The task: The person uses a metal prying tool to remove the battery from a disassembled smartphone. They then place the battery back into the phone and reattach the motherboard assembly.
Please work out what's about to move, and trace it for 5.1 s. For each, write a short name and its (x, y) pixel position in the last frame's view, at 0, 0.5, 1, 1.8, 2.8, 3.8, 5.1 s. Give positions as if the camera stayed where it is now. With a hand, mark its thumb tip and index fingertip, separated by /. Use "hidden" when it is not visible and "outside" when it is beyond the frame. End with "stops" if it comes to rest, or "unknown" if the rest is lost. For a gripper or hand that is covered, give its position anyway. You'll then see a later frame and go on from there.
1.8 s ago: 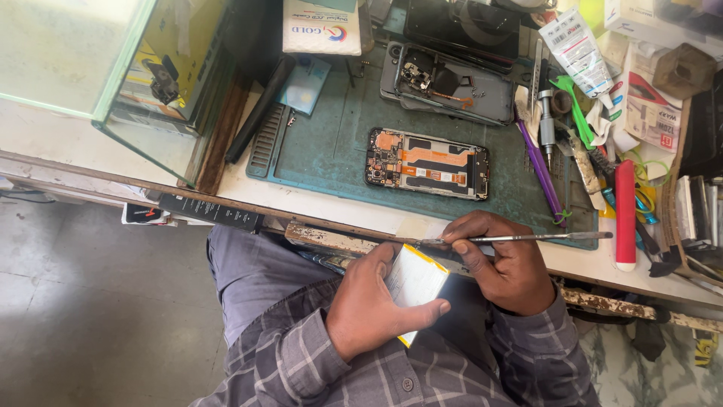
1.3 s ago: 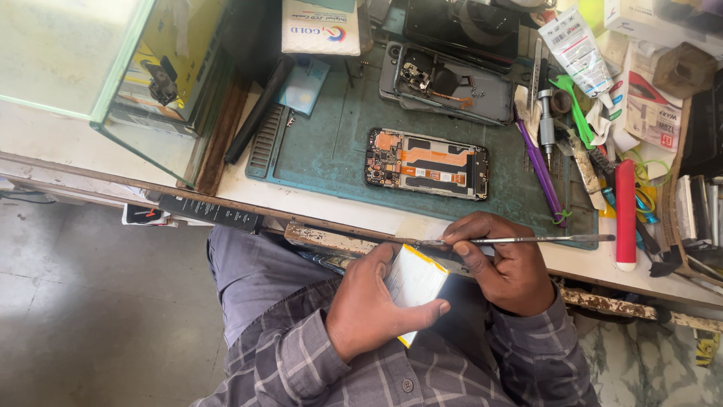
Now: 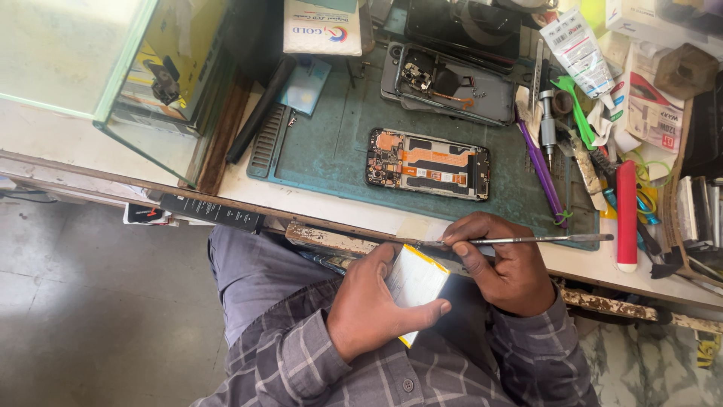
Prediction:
metal prying tool: (515, 240) (515, 238) (514, 239) (515, 238) (498, 210) stops
right hand: (456, 247)/(454, 243) (456, 247)/(453, 243) (456, 245)/(452, 243) (455, 244)/(452, 243) (441, 227)/(439, 227) stops

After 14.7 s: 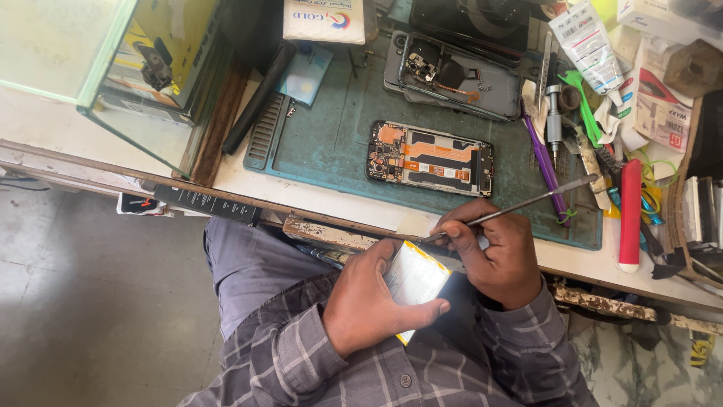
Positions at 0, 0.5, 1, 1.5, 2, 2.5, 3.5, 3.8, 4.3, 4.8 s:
white phone battery with yellow edges: (416, 287) (416, 287) (417, 288) (415, 288) (420, 296) (382, 205) (475, 185) (463, 158) (459, 160) (451, 161)
metal prying tool: (506, 209) (506, 209) (508, 210) (508, 211) (513, 210) (576, 215) (627, 202) (627, 202) hidden hidden
left hand: (440, 307)/(410, 261) (443, 309)/(412, 257) (441, 308)/(413, 256) (442, 308)/(409, 263) (440, 328)/(416, 260) (392, 220)/(416, 156) (494, 231)/(489, 113) (435, 202)/(423, 77) (400, 197)/(388, 97) (402, 193)/(388, 103)
right hand: (448, 224)/(447, 228) (448, 224)/(446, 228) (449, 225)/(447, 228) (448, 225)/(447, 227) (482, 220)/(475, 231) (544, 204)/(566, 227) (460, 237)/(471, 175) (466, 208)/(477, 143) (470, 197)/(462, 151) (453, 189)/(453, 147)

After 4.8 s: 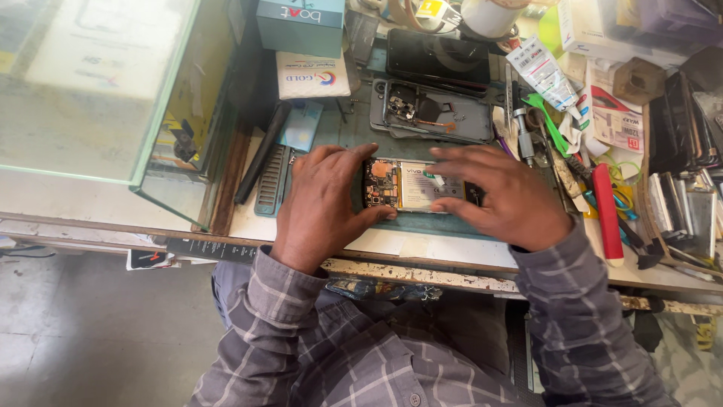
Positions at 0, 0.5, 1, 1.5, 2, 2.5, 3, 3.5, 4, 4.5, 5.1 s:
dark hollow phone frame: (437, 111) (437, 111) (437, 111) (437, 111) (437, 111) (437, 111) (440, 110) (437, 111) (436, 113) (437, 107) (460, 61)
left hand: (392, 218)/(370, 145) (392, 217)/(371, 146) (390, 217)/(371, 147) (389, 216)/(370, 147) (387, 216)/(368, 145) (388, 218)/(369, 150) (390, 218)/(369, 147) (389, 212)/(368, 144) (389, 213)/(368, 145) (390, 213)/(369, 143) (403, 137)/(383, 108)
right hand: (435, 210)/(431, 174) (419, 193)/(411, 158) (413, 184)/(406, 168) (420, 185)/(401, 170) (411, 188)/(404, 176) (409, 193)/(398, 178) (461, 118)/(468, 101) (474, 156)/(481, 98) (472, 155)/(483, 96) (475, 152)/(483, 89) (491, 118)/(516, 57)

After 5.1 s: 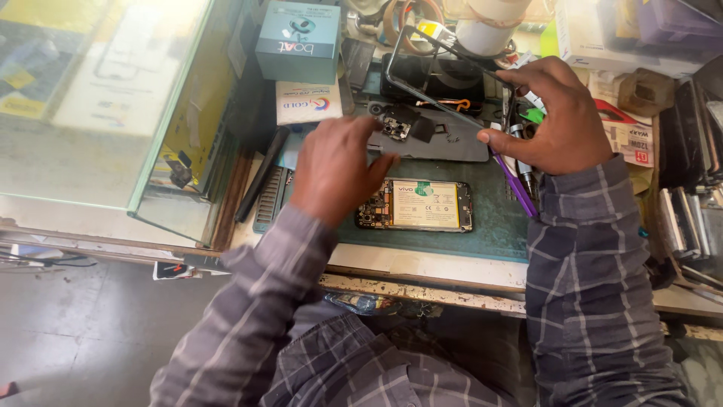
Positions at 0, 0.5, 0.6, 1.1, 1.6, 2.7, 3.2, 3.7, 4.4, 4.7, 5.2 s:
dark hollow phone frame: (448, 81) (459, 71) (460, 72) (458, 71) (396, 155) (407, 204) (396, 207) stops
black motherboard cover assembly: (406, 125) (409, 123) (407, 123) (392, 125) (332, 173) (312, 168) stops
left hand: (394, 158)/(374, 130) (405, 139)/(376, 120) (403, 136)/(376, 120) (390, 143)/(360, 132) (327, 194)/(300, 180) (372, 251)/(342, 157) (365, 239)/(360, 156) (367, 236)/(358, 149) (365, 241)/(355, 150) stops
right hand: (481, 136)/(503, 76) (487, 132)/(511, 67) (487, 132)/(511, 67) (485, 133)/(509, 71) (449, 199)/(438, 133) (450, 243)/(442, 168) (406, 226)/(400, 213) (404, 229)/(399, 215) stops

